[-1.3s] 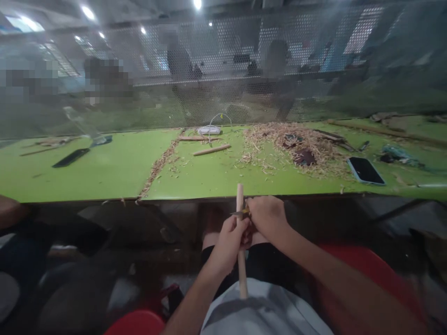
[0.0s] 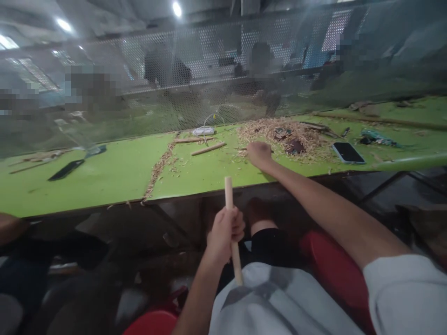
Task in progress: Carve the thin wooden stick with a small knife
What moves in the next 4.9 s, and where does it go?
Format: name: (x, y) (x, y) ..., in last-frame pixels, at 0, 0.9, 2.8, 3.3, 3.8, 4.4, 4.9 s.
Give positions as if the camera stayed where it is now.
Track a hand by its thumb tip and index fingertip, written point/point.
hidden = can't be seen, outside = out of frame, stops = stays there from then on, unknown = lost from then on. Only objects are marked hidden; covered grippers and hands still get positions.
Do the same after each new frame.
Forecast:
pale carved wooden stick: (233, 231) (216, 199) (218, 192) (218, 185) (230, 195) (224, 187) (221, 188)
small carving knife: (246, 150) hidden (229, 174) (224, 170) (241, 142) (229, 181) (228, 173)
left hand: (247, 211)/(236, 219) (220, 176)/(223, 196) (222, 173)/(223, 189) (223, 169)/(221, 183) (234, 178)/(232, 193) (228, 174)/(228, 186) (226, 175)/(224, 185)

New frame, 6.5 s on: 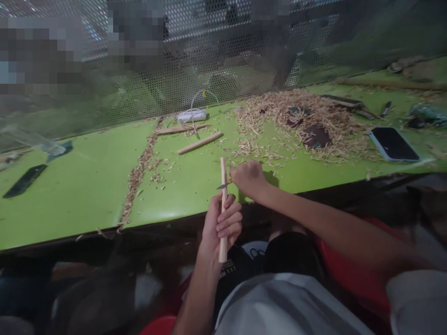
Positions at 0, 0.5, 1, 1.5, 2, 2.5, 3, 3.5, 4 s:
pale carved wooden stick: (223, 210) (215, 211) (223, 231) (230, 221) (233, 221) (243, 235) (232, 224) (232, 220) (249, 246)
small carving knife: (228, 183) (230, 186) (233, 190) (236, 193) (242, 165) (247, 141) (238, 201) (233, 190) hidden
left hand: (227, 191)/(222, 208) (217, 194)/(213, 208) (230, 208)/(225, 229) (235, 201)/(232, 219) (237, 199)/(233, 218) (244, 210)/(239, 234) (238, 203)/(234, 224) (235, 199)/(232, 221) (255, 220)/(252, 250)

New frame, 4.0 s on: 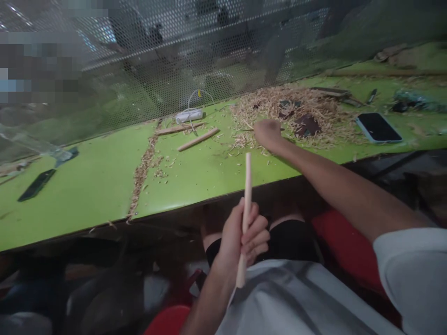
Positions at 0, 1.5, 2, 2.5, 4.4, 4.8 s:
pale carved wooden stick: (246, 221) (238, 215) (239, 208) (234, 204) (259, 232) (252, 219)
small carving knife: hidden (256, 140) (243, 187) (235, 180) (276, 139) (256, 189)
left hand: (251, 199)/(249, 224) (243, 196)/(240, 215) (241, 189)/(239, 208) (234, 188)/(233, 205) (259, 210)/(257, 235) (252, 199)/(252, 220)

